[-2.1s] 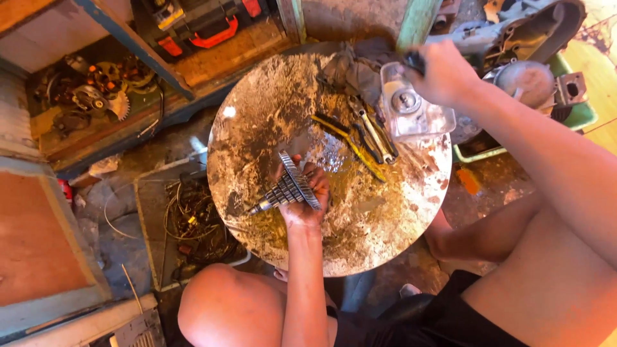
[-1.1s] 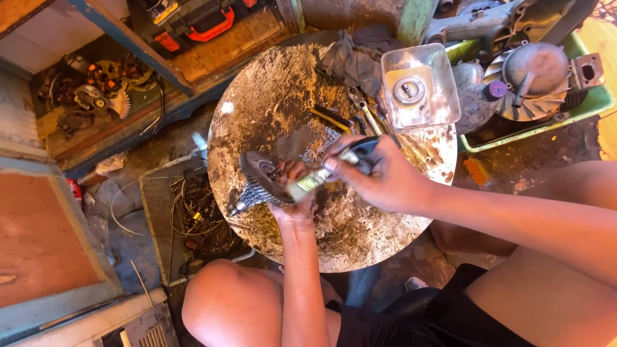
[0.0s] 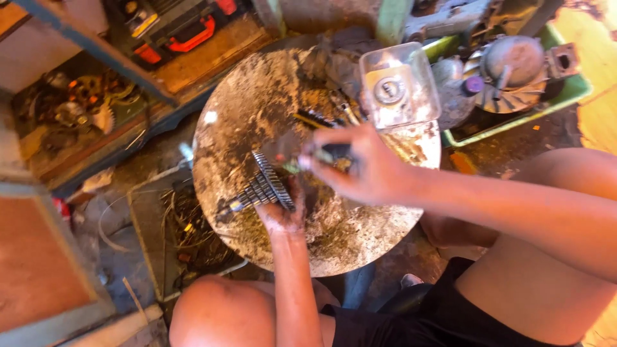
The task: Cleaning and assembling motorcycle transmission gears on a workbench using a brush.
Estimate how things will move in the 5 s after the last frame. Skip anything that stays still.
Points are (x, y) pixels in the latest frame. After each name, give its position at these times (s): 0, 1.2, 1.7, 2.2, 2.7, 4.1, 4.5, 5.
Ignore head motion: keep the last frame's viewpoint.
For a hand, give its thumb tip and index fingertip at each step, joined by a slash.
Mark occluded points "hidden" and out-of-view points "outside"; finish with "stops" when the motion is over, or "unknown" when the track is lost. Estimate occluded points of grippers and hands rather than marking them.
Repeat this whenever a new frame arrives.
stepped metal gear cluster: (266, 185) (264, 178) (262, 167) (258, 162) (263, 167) (300, 189) (294, 186) (284, 184)
black-handled paintbrush: (316, 158) (316, 156) (330, 108) (339, 92) (348, 94) (335, 46) (384, 52) (367, 48)
left hand: (254, 168)/(265, 150) (256, 172)/(271, 161) (243, 168)/(255, 147) (220, 188)/(234, 162) (229, 179)/(247, 150) (290, 180)/(300, 165) (252, 186)/(275, 169) (235, 191)/(277, 161)
right hand: (309, 169)/(303, 169) (311, 151)/(307, 158) (330, 93)/(331, 101) (342, 68)/(342, 77) (329, 87)/(325, 105) (317, 57)/(326, 55) (387, 67)/(382, 58) (360, 61)/(367, 61)

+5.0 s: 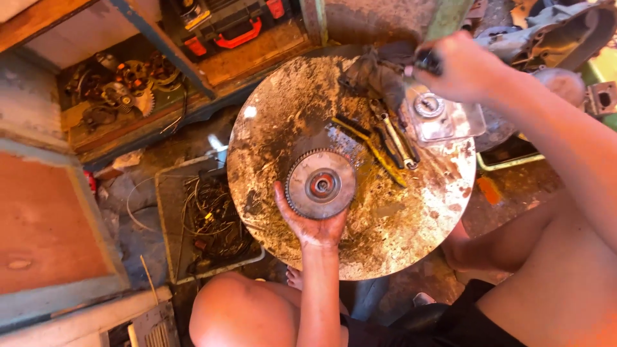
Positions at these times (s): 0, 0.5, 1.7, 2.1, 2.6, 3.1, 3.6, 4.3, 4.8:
stepped metal gear cluster: (321, 184) (319, 176) (306, 175) (311, 174) (308, 174) (310, 175) (310, 171) (302, 179) (309, 177)
black-handled paintbrush: (420, 64) (354, 130) (370, 165) (343, 194) (349, 197) (347, 193) (344, 177) (454, 67) (425, 77)
left hand: (276, 184)/(315, 161) (283, 173)/(308, 158) (276, 174)/(300, 159) (273, 174)/(297, 158) (274, 173)/(296, 157) (276, 177)/(298, 162) (280, 183)/(302, 171) (276, 174)/(305, 158) (278, 180)/(306, 163)
right hand: (413, 75)/(418, 75) (350, 134)/(342, 133) (364, 176)/(358, 175) (337, 206)/(327, 207) (348, 208)/(340, 210) (341, 203)/(331, 203) (337, 195)/(326, 191) (444, 86)/(456, 90) (420, 86)/(428, 85)

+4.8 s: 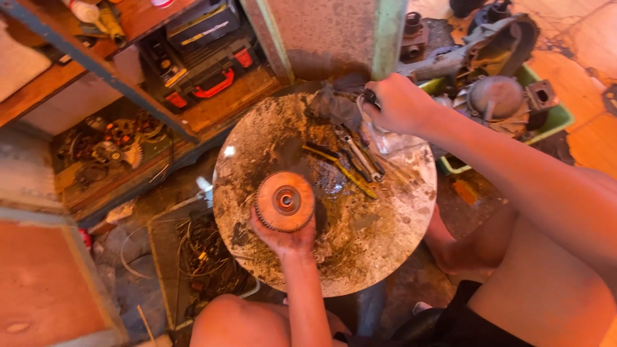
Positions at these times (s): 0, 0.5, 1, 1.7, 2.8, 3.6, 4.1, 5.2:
black-handled paintbrush: (370, 98) (308, 187) (312, 198) (329, 195) (306, 226) (320, 204) (316, 213) (326, 197)
left hand: (256, 208)/(282, 189) (253, 210)/(272, 188) (246, 209)/(271, 193) (247, 208)/(271, 193) (244, 213)/(266, 201) (245, 212)/(264, 197) stops
right hand: (367, 106)/(374, 104) (302, 198)/(292, 200) (315, 211)/(306, 210) (323, 204)/(319, 205) (311, 236)/(302, 235) (321, 215)/(309, 208) (310, 225)/(305, 226) (323, 202)/(322, 208)

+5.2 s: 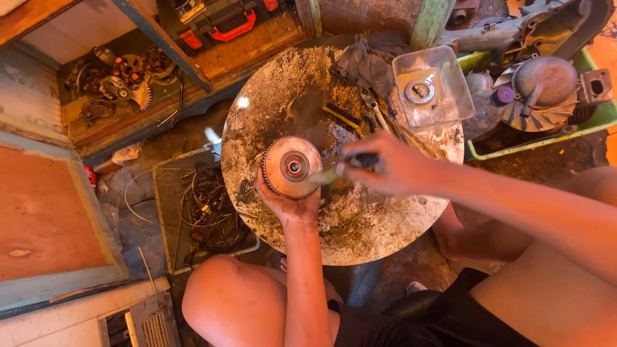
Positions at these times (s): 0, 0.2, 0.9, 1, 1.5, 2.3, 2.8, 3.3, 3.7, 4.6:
stepped metal gear cluster: (292, 168) (299, 168) (310, 168) (310, 168) (317, 163) (330, 162) (327, 150) (312, 124) stops
black-handled paintbrush: (345, 168) (346, 146) (452, 47) (441, 52) (429, 70) (412, 97) stops
left hand: (256, 167)/(279, 155) (264, 166)/(287, 153) (280, 166)/(294, 158) (279, 166)/(299, 156) (280, 161)/(306, 152) (305, 154)/(331, 148) (309, 147)/(298, 150) (293, 112)/(288, 124) (289, 111)/(296, 124) (275, 125)/(277, 119)
right hand: (345, 172)/(342, 178) (339, 154)/(335, 155) (445, 43)/(454, 45) (436, 43)/(449, 32) (358, 109)/(370, 70) (335, 141)/(343, 135) (332, 134)/(346, 132) (327, 104)/(340, 108) (332, 98)/(347, 111) (324, 132)/(324, 104)

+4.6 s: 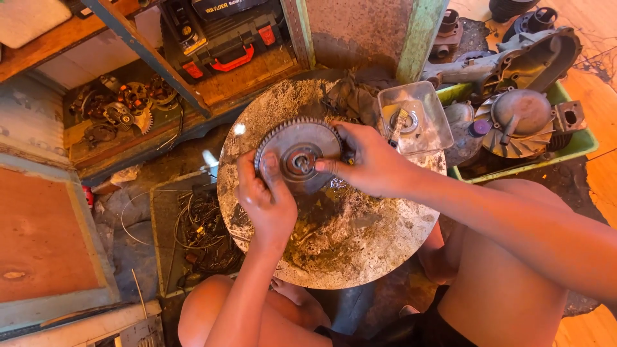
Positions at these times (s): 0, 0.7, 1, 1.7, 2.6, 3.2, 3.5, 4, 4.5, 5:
stepped metal gear cluster: (300, 156) (312, 165) (322, 173) (368, 181) (572, 145) (474, 162) (463, 166) (461, 167) (474, 167) (390, 222)
left hand: (268, 159)/(270, 153) (265, 164)/(291, 164) (277, 159)/(314, 169) (323, 155)/(345, 171) (561, 135)/(524, 129) (466, 159)/(447, 152) (461, 167)/(441, 159) (452, 167)/(435, 159) (488, 179)/(479, 175) (303, 141)/(303, 141)
right hand: (313, 166)/(313, 140) (332, 189)/(332, 170) (342, 187)/(343, 156) (388, 182)/(385, 162) (581, 125)/(585, 129) (483, 154)/(488, 156) (474, 161)/(477, 166) (480, 166)/(481, 167) (487, 165)/(495, 167) (413, 145)/(431, 158)

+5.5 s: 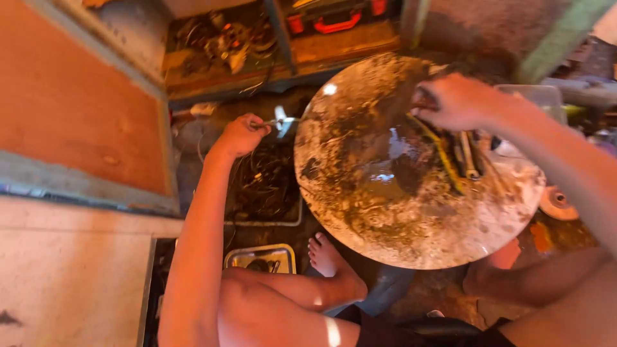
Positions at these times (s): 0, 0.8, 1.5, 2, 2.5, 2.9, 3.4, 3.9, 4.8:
long shaft with dark stacked gears: hidden (262, 159) (284, 169) (276, 164) (265, 122) (416, 94) (454, 111) (441, 108) (426, 93)
left hand: (271, 130)/(263, 124) (269, 169)/(266, 165) (299, 196)/(280, 181) (300, 191)/(300, 192) (299, 145)/(298, 154) (436, 121)/(397, 108) (480, 160)/(447, 120) (459, 160)/(432, 154) (418, 152)/(406, 150)
right hand: (417, 117)/(421, 106) (241, 144)/(261, 135) (276, 151)/(283, 147) (258, 157)/(262, 154) (234, 93)/(240, 104) outside/(439, 41) (486, 46)/(481, 62) (450, 69)/(446, 67) (436, 106)/(433, 98)

